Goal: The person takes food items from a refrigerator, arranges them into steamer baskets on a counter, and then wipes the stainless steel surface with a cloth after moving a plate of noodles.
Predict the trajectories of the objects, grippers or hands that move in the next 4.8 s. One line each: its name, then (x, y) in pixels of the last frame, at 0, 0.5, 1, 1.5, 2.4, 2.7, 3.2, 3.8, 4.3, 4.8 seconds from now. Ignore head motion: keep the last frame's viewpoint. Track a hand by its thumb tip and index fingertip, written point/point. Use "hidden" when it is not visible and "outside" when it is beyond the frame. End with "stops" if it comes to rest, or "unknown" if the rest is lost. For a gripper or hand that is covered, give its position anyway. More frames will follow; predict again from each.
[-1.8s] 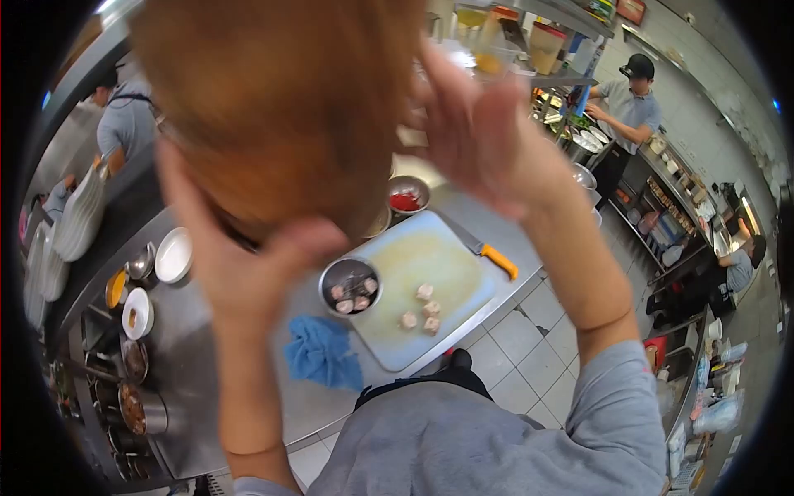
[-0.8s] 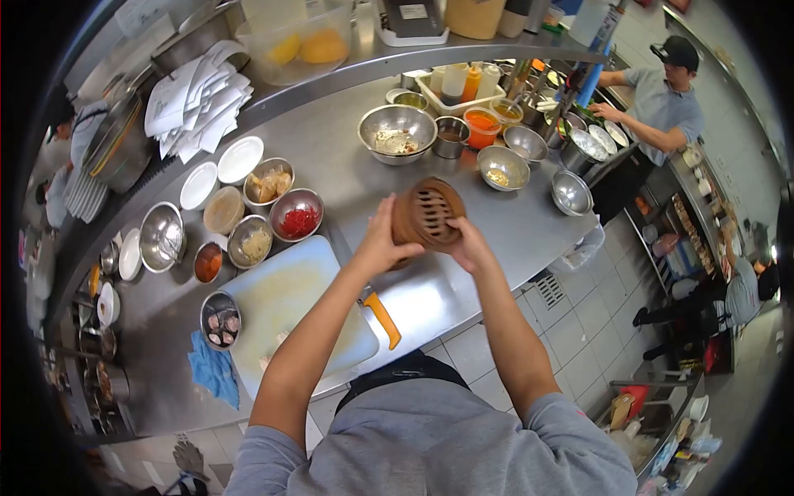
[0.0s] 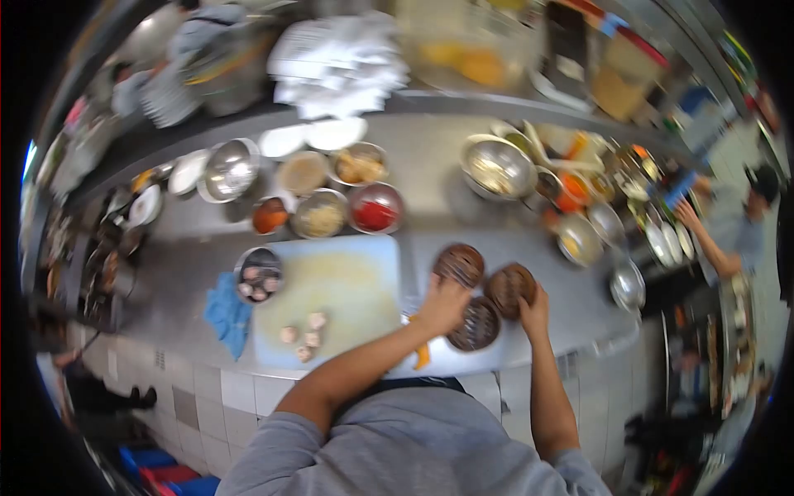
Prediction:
perforated metal liner disc: hidden hidden hidden hidden (437, 335) (469, 319) (499, 286) hidden hidden (508, 285)
perforated metal liner disc: hidden hidden hidden hidden (436, 364) (466, 362) (451, 346) (456, 268) stops
perforated metal liner disc: hidden hidden hidden hidden (429, 359) (455, 361) (442, 350) (445, 345) (472, 299) (468, 324)
perforated metal liner disc: hidden hidden hidden hidden (444, 368) (472, 370) (453, 356) (441, 351) (433, 358) (434, 335)
left hand: (460, 314)/(469, 289) (163, 86)/(165, 78) (235, 70)/(243, 64) (227, 53)/(249, 37) (437, 339)/(442, 331) (470, 353)/(472, 339) (448, 342)/(453, 328) (435, 342)/(441, 328) (434, 348)/(434, 337) (423, 327)/(425, 315)
right hand: (522, 297)/(537, 282) (550, 301)/(562, 290) (493, 338)/(500, 325) (492, 354)/(495, 343) (461, 343)/(458, 324) (504, 312)/(505, 302) (515, 311)/(520, 299) (472, 279)/(479, 254) (475, 306)/(479, 286) (482, 340)/(492, 314)

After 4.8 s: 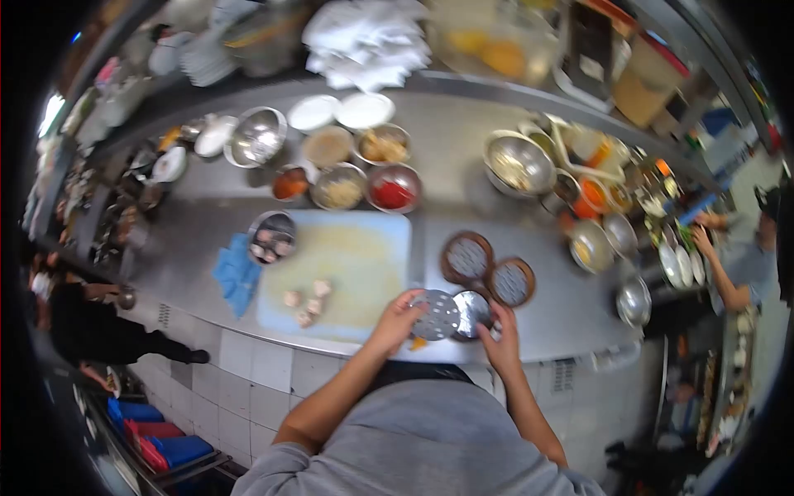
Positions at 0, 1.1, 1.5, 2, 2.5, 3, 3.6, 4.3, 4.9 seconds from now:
small steel dumpling bowl: (272, 237) (275, 238) (297, 237) stops
pale pink dumpling: (323, 288) (323, 288) (347, 296) (470, 246) (467, 247) (468, 247) (474, 243) stops
pale pink dumpling: (292, 298) (292, 298) (292, 298) (294, 285) (448, 263) (460, 252) stops
pale pink dumpling: (315, 305) (315, 305) (315, 305) (315, 305) (315, 305) (315, 305) (314, 310) (475, 262) (480, 256)
pale pink dumpling: (305, 319) (305, 319) (305, 319) (305, 319) (305, 319) (305, 319) (303, 319) (443, 270) (465, 260)
left hand: (423, 305)/(427, 293) (257, 255)/(250, 240) (290, 293)/(282, 273) (302, 294)/(298, 280) (454, 273)/(444, 261) (463, 265)/(459, 253) (310, 326)/(295, 308) (447, 279)/(437, 263) (465, 260)/(460, 254)
right hand: (480, 328)/(493, 303) (356, 301)/(346, 281) (351, 306)/(338, 290) (475, 261)/(473, 242) (482, 255)/(473, 243) (486, 254)/(480, 240) (323, 314)/(306, 300) (477, 268)/(485, 263) (478, 273)/(478, 267)

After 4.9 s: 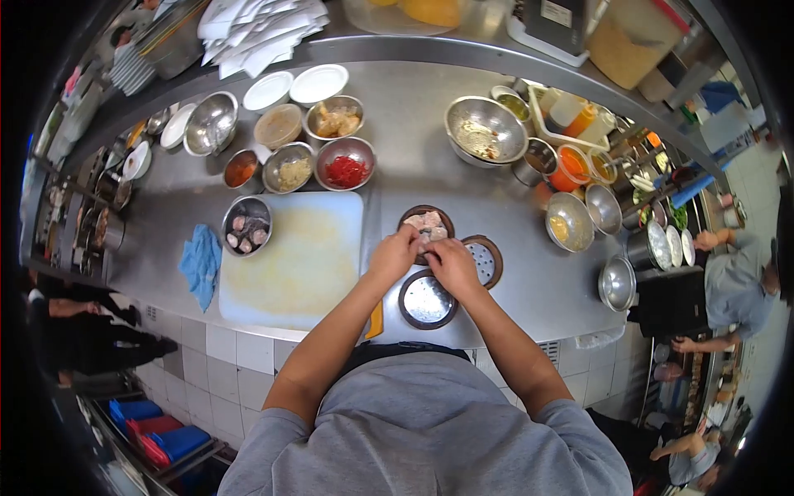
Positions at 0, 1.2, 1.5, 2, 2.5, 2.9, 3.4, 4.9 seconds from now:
seaweed-wrapped dumpling: hidden (339, 251) (480, 263) (488, 261) (489, 254) stops
seaweed-wrapped dumpling: hidden (277, 258) (407, 274) (474, 258) (473, 249) stops
seaweed-wrapped dumpling: hidden hidden hidden hidden hidden hidden (382, 266) (486, 269)
seaweed-wrapped dumpling: hidden hidden hidden hidden hidden hidden (306, 246) (474, 267)
left hand: (418, 242)/(413, 235) (287, 267)/(275, 250) (409, 287)/(405, 264) (468, 270)/(478, 256) (331, 268)/(333, 248) (313, 272)/(299, 252) (318, 267)/(308, 247) (467, 272)/(471, 263)
right hand: (430, 257)/(431, 250) (335, 265)/(340, 241) (469, 272)/(478, 251) (491, 276)/(497, 257) (412, 270)/(411, 248) (314, 248)/(309, 241) (374, 276)/(388, 262) (489, 281)/(489, 267)

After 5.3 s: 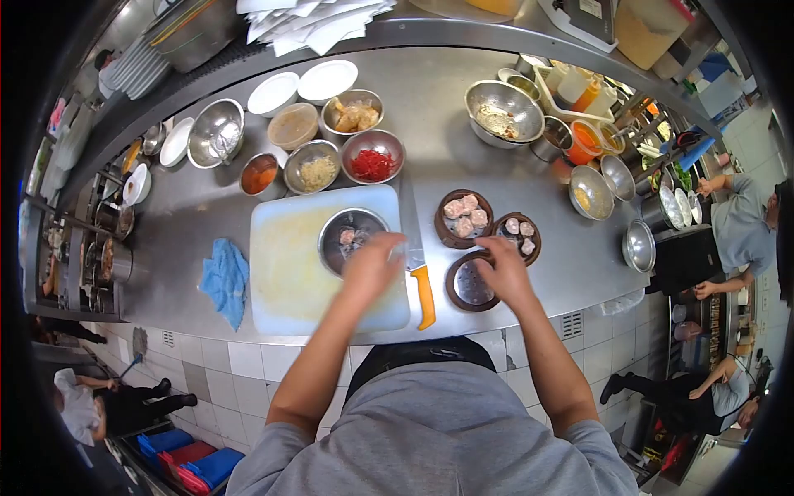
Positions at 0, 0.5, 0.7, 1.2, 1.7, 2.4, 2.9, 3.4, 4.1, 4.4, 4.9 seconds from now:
bamboo steamer basket: (473, 281) (473, 281) (473, 281) (473, 281) (473, 281) (473, 281) (485, 286) (518, 295) (469, 289) stops
perforated metal liner disc: (473, 283) (473, 283) (473, 283) (473, 283) (473, 283) (473, 283) (489, 287) (518, 318) (510, 297) (481, 271) (470, 286)
perforated metal liner disc: hidden hidden hidden hidden hidden hidden hidden hidden (518, 299) (512, 291) (530, 283)
left hand: (401, 258)/(404, 239) (335, 261)/(341, 246) (336, 255)/(338, 236) (470, 299)/(471, 273) (469, 296)/(467, 275) (379, 298)/(372, 281) (481, 298)/(463, 268) (514, 330)/(527, 294) (516, 297)/(509, 285) (484, 270)/(485, 273) (474, 284)/(474, 258)
right hand: (479, 262)/(479, 242) (361, 250)/(356, 245) (374, 248)/(363, 236) (493, 296)/(496, 279) (496, 295)/(495, 277) (427, 282)/(430, 258) (505, 293)/(510, 282) (546, 297)/(514, 285) (551, 275)/(506, 273) (536, 281)/(497, 279) (558, 273)/(529, 270)

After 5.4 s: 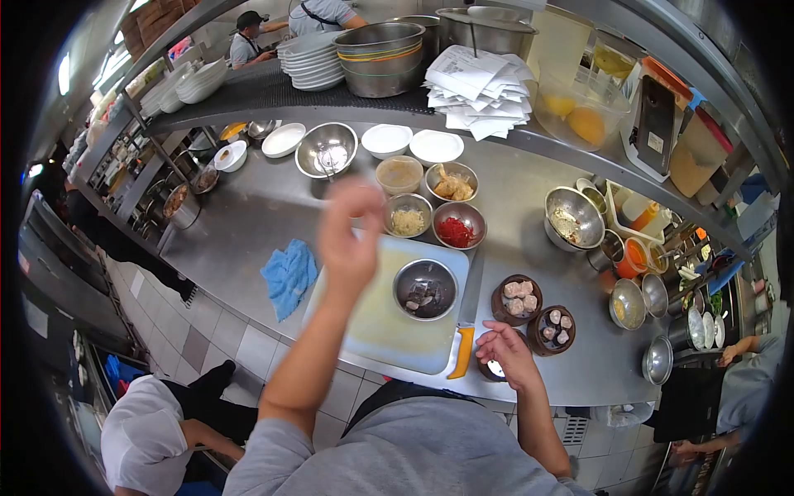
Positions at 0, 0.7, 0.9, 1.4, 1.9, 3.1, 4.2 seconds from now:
bamboo steamer basket: (494, 363) (494, 363) (494, 363) (494, 363) (494, 363) (494, 363) (512, 356)
seaweed-wrapped dumpling: hidden hidden hidden (430, 291) (507, 353) (512, 343) (513, 343)
seaweed-wrapped dumpling: hidden hidden hidden (499, 314) (515, 369) (525, 349) (527, 349)
seaweed-wrapped dumpling: hidden hidden hidden hidden hidden (419, 296) (502, 358)
seaweed-wrapped dumpling: hidden hidden hidden hidden hidden (428, 307) (519, 368)
left hand: (383, 217)/(382, 206) (419, 289)/(418, 277) (420, 302)/(417, 287) (428, 293)/(427, 279) (509, 357)/(508, 344) (414, 300)/(421, 289) (503, 358)/(493, 352)
right hand: (497, 336)/(487, 325) (442, 302)/(440, 288) (429, 291)/(428, 285) (499, 325)/(503, 307) (514, 378)/(517, 370) (433, 318)/(434, 305) (529, 369)/(537, 361)

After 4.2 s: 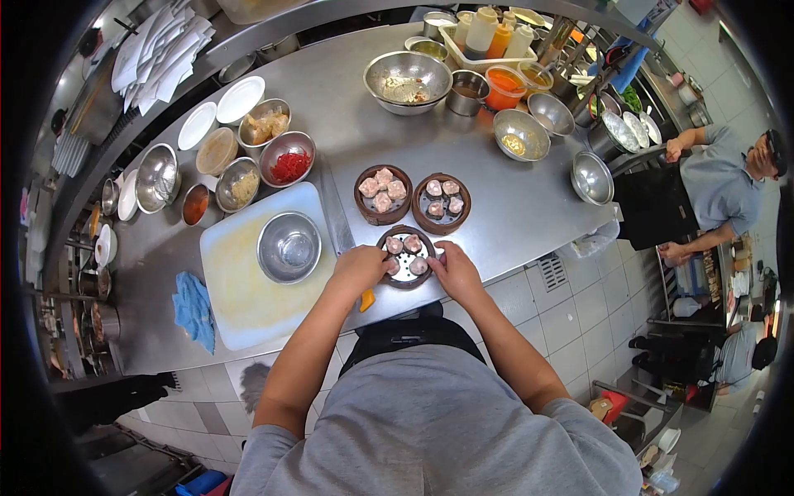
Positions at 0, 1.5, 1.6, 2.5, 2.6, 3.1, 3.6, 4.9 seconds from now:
bamboo steamer basket: (383, 193) (377, 173) (392, 172) (448, 198) (452, 219) (503, 272) (641, 269) hidden
bamboo steamer basket: (440, 203) (440, 203) (440, 203) (439, 227) (441, 245) hidden hidden hidden
bamboo steamer basket: (404, 257) (442, 193) (446, 193) (444, 216) (446, 234) hidden hidden hidden
perforated metal liner disc: (383, 195) (376, 173) (391, 172) (447, 201) (451, 221) (504, 274) (641, 270) hidden
perforated metal liner disc: (404, 258) (441, 197) (444, 197) hidden hidden hidden hidden hidden
pale pink dumpling: (383, 177) (381, 152) (400, 149) (463, 184) (469, 206) (519, 265) (654, 262) hidden
pale pink dumpling: (368, 187) (358, 160) (377, 155) (441, 179) (448, 199) (505, 258) (650, 254) hidden
pale pink dumpling: (396, 190) (389, 171) (407, 171) (463, 206) (466, 228) (515, 288) (649, 280) hidden
pale pink dumpling: (382, 201) (368, 184) (383, 181) (440, 205) (443, 224) (496, 285) (640, 274) hidden
seaweed-wrapped dumpling: (395, 244) (434, 176) (436, 178) hidden hidden hidden hidden hidden
seaweed-wrapped dumpling: (412, 243) (454, 175) (456, 176) hidden hidden hidden hidden hidden
seaweed-wrapped dumpling: (392, 265) (429, 195) (432, 195) hidden hidden hidden hidden hidden
seaweed-wrapped dumpling: (418, 265) (459, 197) (461, 197) hidden hidden hidden hidden hidden
left hand: (392, 266)/(381, 265) (355, 175)/(353, 167) (369, 170)/(368, 162) (417, 170)/(442, 186) (426, 188)/(450, 204) (508, 252)/(520, 266) (656, 246)/(652, 259) (628, 168)/(624, 164)
right hand: (429, 262)/(434, 248) (474, 182)/(472, 180) (475, 182)/(472, 180) (494, 208)/(471, 209) (501, 232)/(479, 228) (549, 296)/(530, 280) (678, 293)/(652, 280) (661, 213)/(654, 212)

